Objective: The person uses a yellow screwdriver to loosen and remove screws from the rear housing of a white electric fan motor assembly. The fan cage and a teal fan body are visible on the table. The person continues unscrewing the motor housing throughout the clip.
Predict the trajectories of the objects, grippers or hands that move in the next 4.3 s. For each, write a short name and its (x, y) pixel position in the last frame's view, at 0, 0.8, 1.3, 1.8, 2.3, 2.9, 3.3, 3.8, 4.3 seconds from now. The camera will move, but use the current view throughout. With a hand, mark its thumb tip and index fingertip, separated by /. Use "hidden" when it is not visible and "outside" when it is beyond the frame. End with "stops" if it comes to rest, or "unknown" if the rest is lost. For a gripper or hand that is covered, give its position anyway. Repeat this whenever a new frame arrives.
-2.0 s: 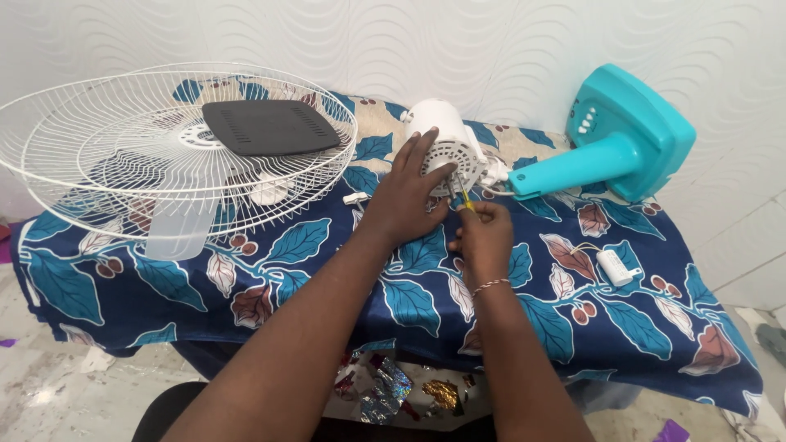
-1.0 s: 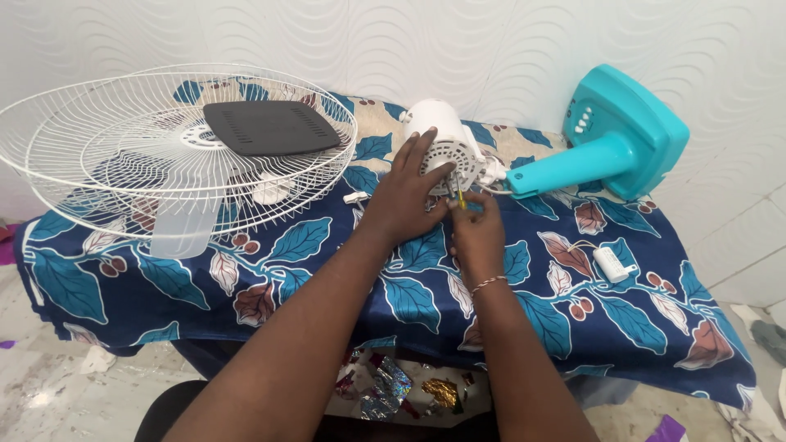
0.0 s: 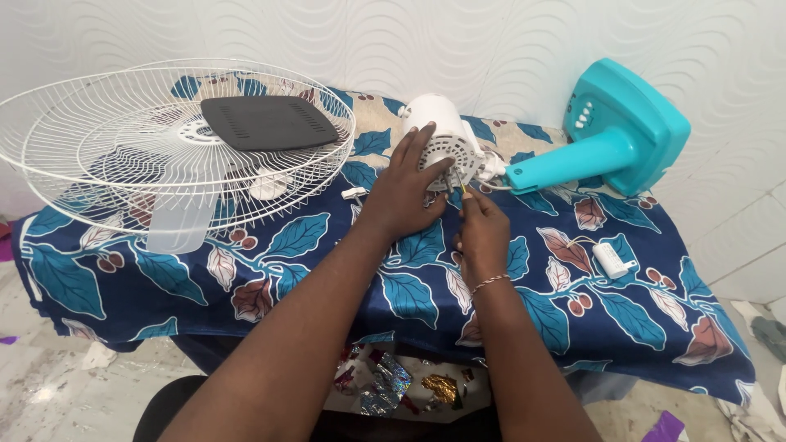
right hand: (465, 195)/(459, 187) (459, 204)/(459, 193) (463, 200)/(460, 185) (458, 198)/(459, 183) (453, 202)/(456, 191) (449, 202)/(461, 182) (461, 196)/(454, 189) (453, 204)/(456, 187) (463, 192)/(451, 196)

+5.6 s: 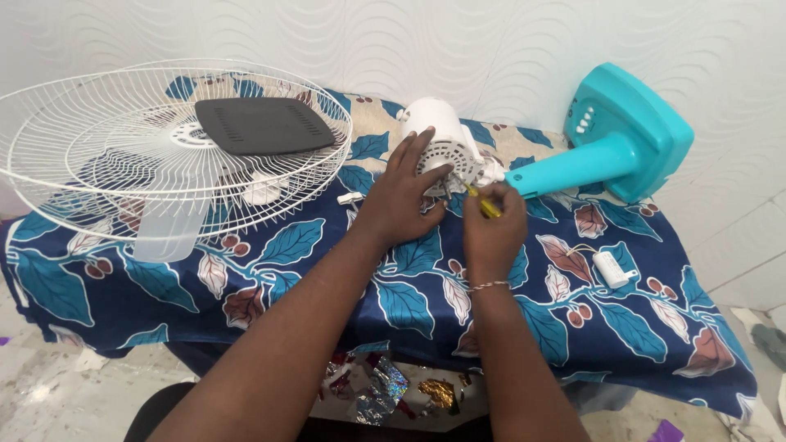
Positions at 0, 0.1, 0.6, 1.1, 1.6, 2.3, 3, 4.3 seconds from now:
yellow screwdriver: (476, 196) (476, 198) (468, 200) (468, 201) (467, 202) (481, 197) (489, 180) (496, 186)
right hand: (472, 193)/(487, 192) (473, 199)/(486, 192) (463, 203)/(485, 204) (477, 196)/(473, 216) (457, 201)/(474, 194) (476, 202)/(491, 192) (492, 181)/(507, 170) (508, 179)/(511, 178)

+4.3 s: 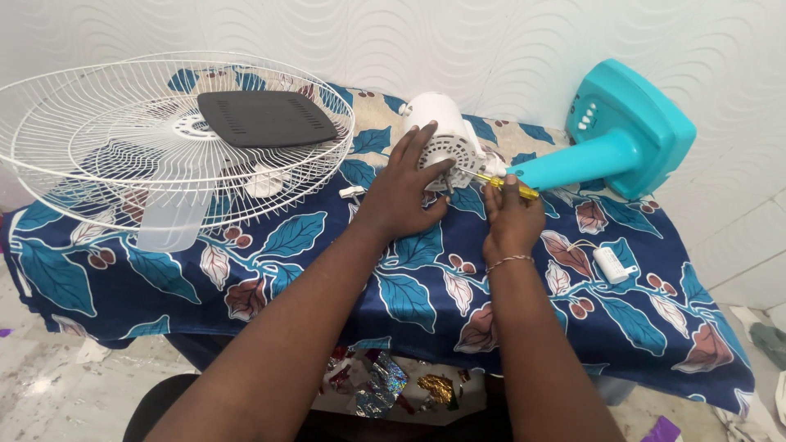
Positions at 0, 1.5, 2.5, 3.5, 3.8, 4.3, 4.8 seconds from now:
yellow screwdriver: (499, 183) (488, 185) (496, 178) (490, 175) (491, 179) (494, 167) (461, 191)
left hand: (443, 201)/(454, 164) (441, 188)/(449, 162) (465, 148)/(458, 117) (466, 149)/(466, 123) stops
right hand: (511, 176)/(514, 176) (499, 180)/(495, 183) (509, 176)/(501, 177) (502, 172)/(500, 175) (502, 171)/(500, 177) (508, 154)/(497, 162) (468, 193)/(454, 197)

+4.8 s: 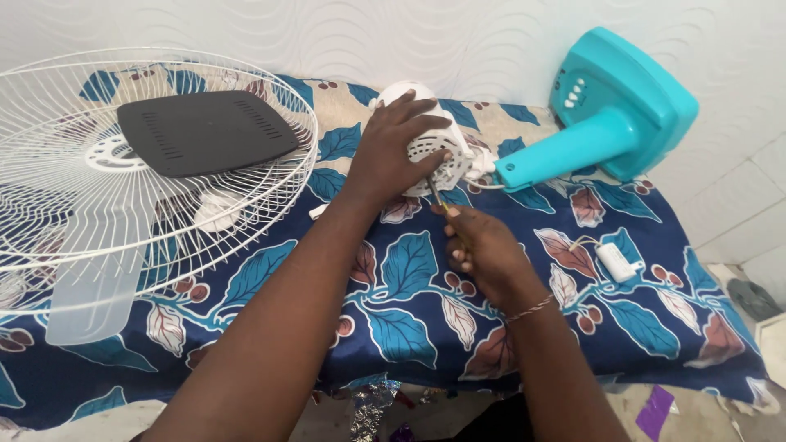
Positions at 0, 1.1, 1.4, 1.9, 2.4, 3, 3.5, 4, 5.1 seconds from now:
yellow screwdriver: (445, 207) (451, 216) (446, 206) (445, 202) (447, 202) (450, 208) (454, 205) (457, 206) (456, 187)
left hand: (445, 159)/(445, 126) (443, 172)/(446, 135) (441, 173)/(442, 137) (443, 172)/(444, 136) (443, 172)/(443, 137) (442, 170)/(444, 136) (442, 172)/(443, 136) (442, 170)/(444, 134) (462, 130)/(444, 129)
right hand: (453, 211)/(436, 213) (455, 210)/(437, 213) (450, 210)/(441, 211) (438, 219)/(439, 192) (441, 212)/(442, 199) (441, 223)/(448, 206) (445, 220)/(456, 200) (443, 220)/(453, 196) (436, 184)/(444, 175)

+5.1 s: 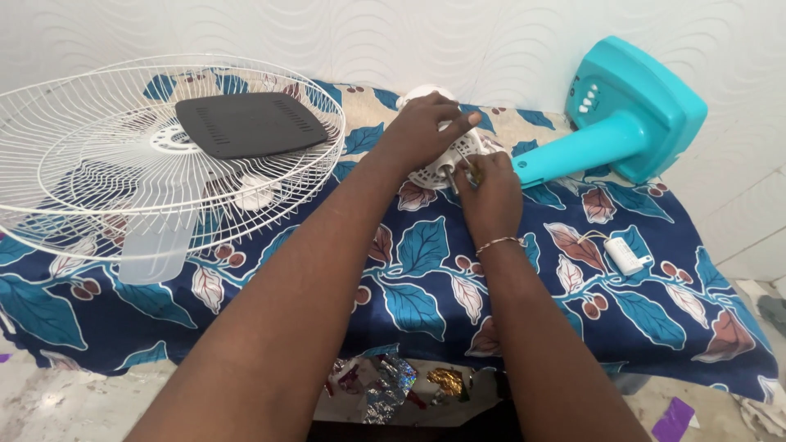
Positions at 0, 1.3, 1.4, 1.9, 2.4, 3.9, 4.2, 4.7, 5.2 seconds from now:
yellow screwdriver: (474, 173) (472, 175) (474, 174) (475, 174) (476, 174) (471, 200) (475, 199) (477, 197) (493, 177)
small metal screw: hidden hidden hidden hidden hidden (439, 184) (390, 202) (388, 202) hidden
left hand: (480, 119)/(464, 120) (485, 128)/(469, 128) (484, 129)/(468, 128) (484, 131)/(469, 128) (485, 133)/(470, 129) (427, 200)/(431, 187) (380, 225)/(385, 215) (366, 223)/(384, 206) (463, 202)/(414, 128)
right hand: (455, 170)/(463, 163) (459, 172)/(474, 165) (460, 173)/(474, 166) (460, 169)/(477, 168) (459, 170)/(476, 170) (453, 184)/(458, 179) (457, 179)/(462, 179) (460, 180)/(465, 180) (489, 186)/(499, 167)

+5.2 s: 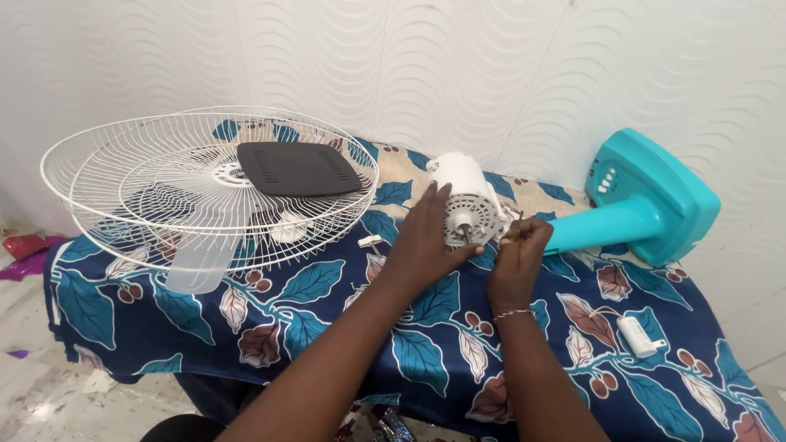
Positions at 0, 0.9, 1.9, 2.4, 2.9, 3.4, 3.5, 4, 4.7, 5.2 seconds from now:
yellow screwdriver: (512, 233) (490, 221) (489, 242) (488, 228) (483, 225) (479, 222) (480, 225) (480, 224) (481, 224) (483, 231)
left hand: (482, 252)/(444, 182) (478, 249)/(469, 187) (480, 247)/(457, 180) (473, 247)/(458, 180) (477, 246)/(459, 181) stops
right hand: (508, 241)/(519, 225) (484, 228)/(492, 204) (494, 235)/(485, 234) (488, 219)/(470, 223) (481, 230)/(483, 228) (477, 235)/(483, 227) (477, 227)/(482, 221) (477, 229)/(485, 225) stops

